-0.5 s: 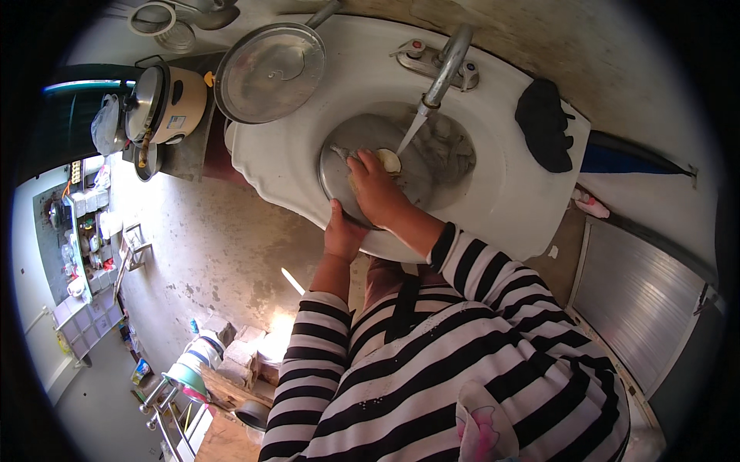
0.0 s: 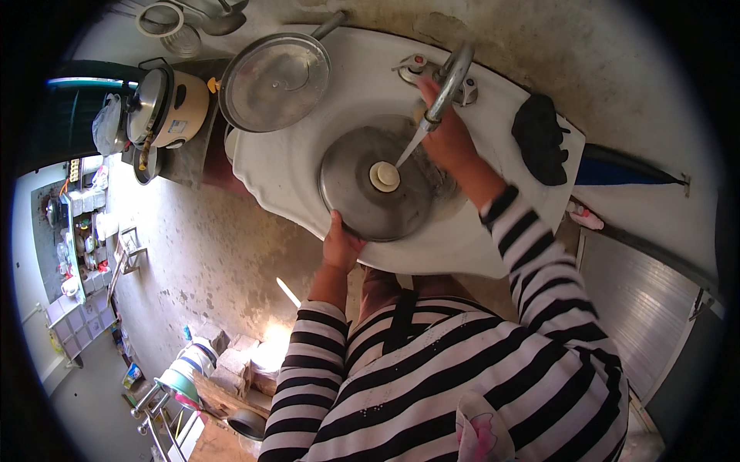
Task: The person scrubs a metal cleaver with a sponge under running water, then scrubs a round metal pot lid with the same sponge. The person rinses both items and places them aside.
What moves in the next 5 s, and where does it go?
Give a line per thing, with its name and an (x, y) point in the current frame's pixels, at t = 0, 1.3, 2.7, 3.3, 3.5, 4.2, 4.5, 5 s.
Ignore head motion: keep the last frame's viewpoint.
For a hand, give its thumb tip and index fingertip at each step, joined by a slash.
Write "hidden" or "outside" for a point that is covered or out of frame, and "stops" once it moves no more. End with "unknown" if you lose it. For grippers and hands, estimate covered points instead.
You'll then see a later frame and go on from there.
round metal pot lid with cream knob: (376, 184) (371, 184) (379, 188) (378, 190) (377, 190) (379, 190) (377, 190) (379, 201)
yellow sponge: hidden (372, 166) (358, 163) (346, 174) (342, 194) (413, 162) (419, 194) (449, 200)
left hand: (330, 209)/(355, 201) (357, 215)/(355, 206) (360, 215)/(358, 208) (363, 218)/(355, 204) (367, 221)/(354, 205) (358, 218)/(352, 202) (355, 221)/(352, 197) (385, 268)/(396, 236)
right hand: (424, 116)/(422, 86) (372, 162)/(374, 160) (371, 165)/(359, 150) (359, 172)/(349, 169) (358, 194)/(351, 190) (411, 166)/(409, 155) (425, 203)/(421, 186) (449, 167)/(430, 169)

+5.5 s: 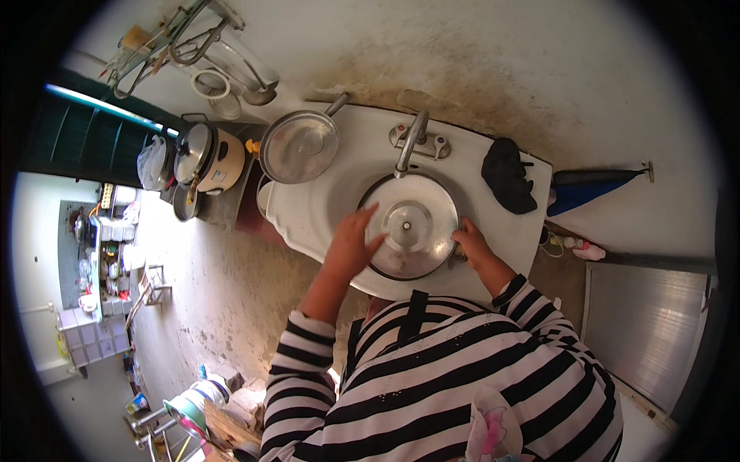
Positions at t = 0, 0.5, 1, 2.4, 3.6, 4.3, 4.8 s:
round metal pot lid with cream knob: (407, 226) (424, 223) (410, 217) (419, 219) (388, 215) (416, 221) (413, 221)
yellow sponge: (459, 248) (465, 268) (461, 262) (363, 225) hidden hidden hidden
left hand: (386, 238)/(375, 203) (393, 140)/(399, 132) (364, 238)/(374, 237) (382, 258)/(393, 243) (358, 227)/(369, 222) (409, 136)/(399, 129) (367, 193)/(369, 190)
right hand: (451, 233)/(451, 217) (465, 251)/(470, 234) (459, 237)/(460, 228) (368, 225)/(359, 216) (396, 261)/(392, 245) (450, 219)/(453, 208) (469, 207)/(454, 203)

